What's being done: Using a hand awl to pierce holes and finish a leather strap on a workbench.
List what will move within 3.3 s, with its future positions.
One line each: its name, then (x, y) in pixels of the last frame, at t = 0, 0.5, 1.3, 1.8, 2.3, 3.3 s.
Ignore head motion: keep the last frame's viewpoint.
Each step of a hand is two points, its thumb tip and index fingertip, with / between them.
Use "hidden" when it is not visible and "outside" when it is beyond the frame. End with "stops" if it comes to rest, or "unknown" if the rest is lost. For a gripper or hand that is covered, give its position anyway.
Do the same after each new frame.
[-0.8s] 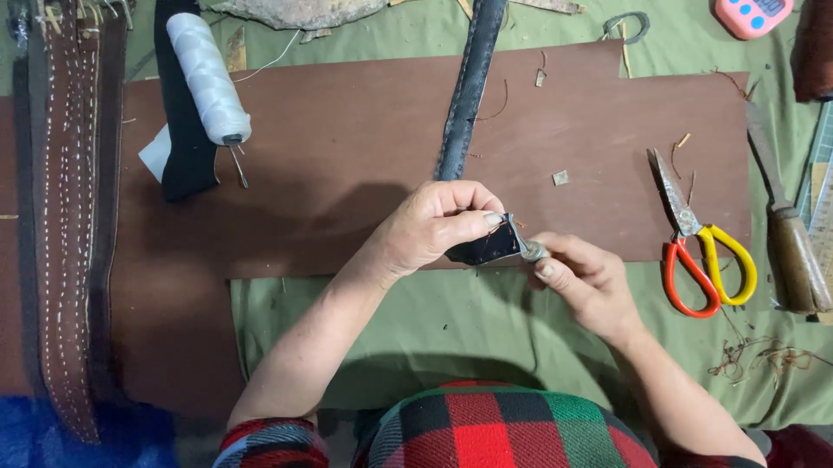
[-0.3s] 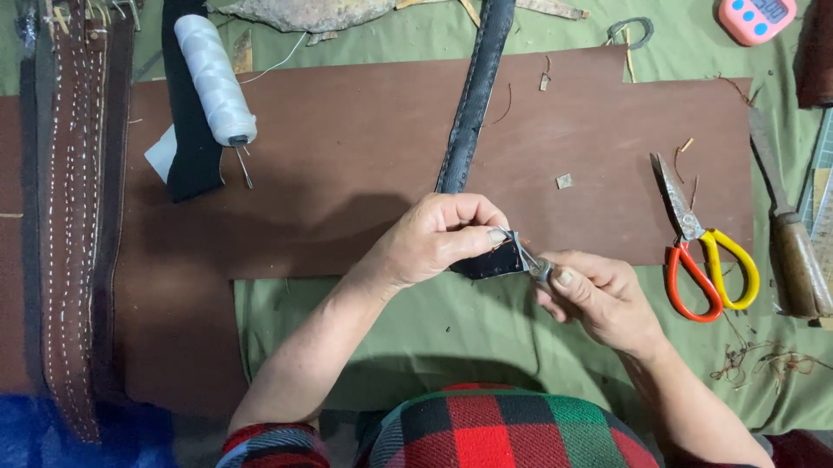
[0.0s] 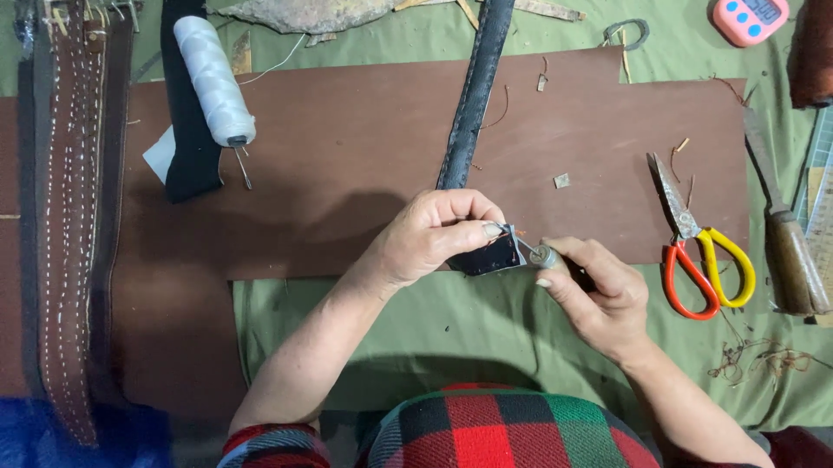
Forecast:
wooden-handled awl: (545, 257) (548, 255) (531, 267) (533, 268) (532, 272) (576, 175)
left hand: (494, 237)/(498, 240) (498, 239)/(502, 242) (491, 240)/(489, 224) (477, 227)/(481, 227) (477, 221)/(483, 218) (443, 208)/(446, 201)
right hand: (536, 274)/(544, 247) (536, 262)/(562, 245) (528, 283)/(524, 253) (528, 287)/(532, 258) (528, 290)/(530, 263) (562, 182)/(581, 162)

